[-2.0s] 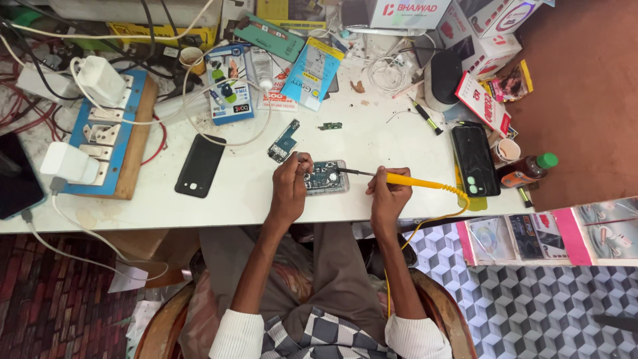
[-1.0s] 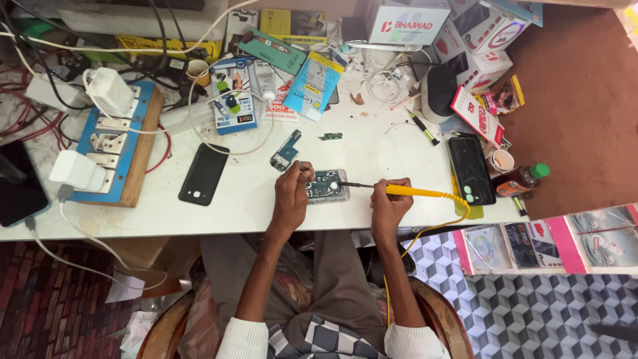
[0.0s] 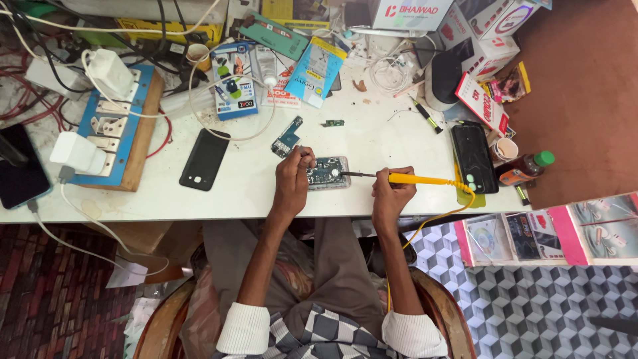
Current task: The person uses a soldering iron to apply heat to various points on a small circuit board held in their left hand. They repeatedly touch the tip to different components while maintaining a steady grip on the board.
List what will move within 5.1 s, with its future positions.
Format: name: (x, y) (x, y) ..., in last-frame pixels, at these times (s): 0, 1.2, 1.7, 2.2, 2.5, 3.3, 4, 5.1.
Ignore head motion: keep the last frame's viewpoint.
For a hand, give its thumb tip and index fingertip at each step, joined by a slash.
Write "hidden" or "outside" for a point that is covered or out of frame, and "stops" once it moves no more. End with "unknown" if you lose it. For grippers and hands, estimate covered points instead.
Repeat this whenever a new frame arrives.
right hand: (383, 167)/(390, 174) (381, 167)/(388, 174) (377, 163)/(381, 169) stops

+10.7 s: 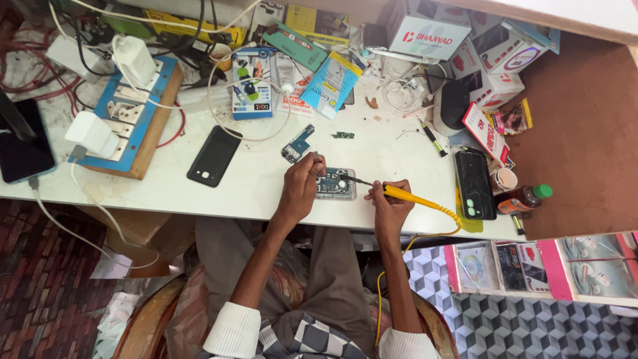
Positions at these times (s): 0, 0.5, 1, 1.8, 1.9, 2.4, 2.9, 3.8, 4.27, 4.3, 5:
left hand: (321, 160)/(322, 167) (320, 160)/(322, 166) (321, 158)/(326, 161) (316, 159)/(319, 144) (316, 158)/(313, 140) (321, 162)/(328, 162) (309, 156)/(317, 150) (316, 157)/(321, 160) stops
right hand: (376, 183)/(385, 186) (377, 182)/(388, 186) (393, 177)/(395, 183) (394, 179)/(394, 186) (391, 178)/(391, 185) (394, 180)/(394, 187) (389, 183)/(391, 189) (390, 182)/(391, 189) (383, 180)/(384, 187) (383, 180)/(384, 187) (392, 183)/(393, 190)

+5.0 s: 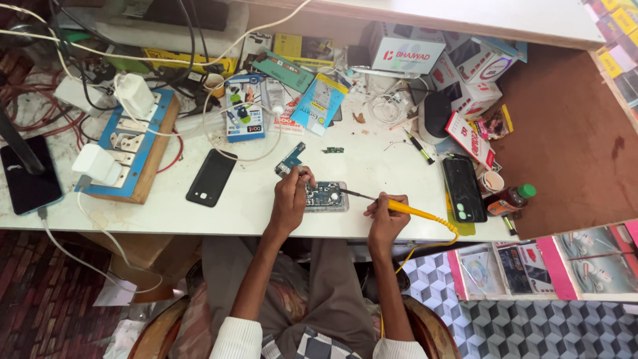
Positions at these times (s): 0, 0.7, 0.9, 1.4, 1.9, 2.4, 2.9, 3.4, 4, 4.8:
left hand: (306, 172)/(310, 177) (304, 173)/(310, 176) (303, 173)/(309, 176) (304, 170)/(309, 173) (303, 172)/(308, 176) (302, 170)/(307, 177) (304, 175)/(311, 181) (314, 175)/(319, 179) (309, 173)/(312, 164) (300, 166)/(309, 168)

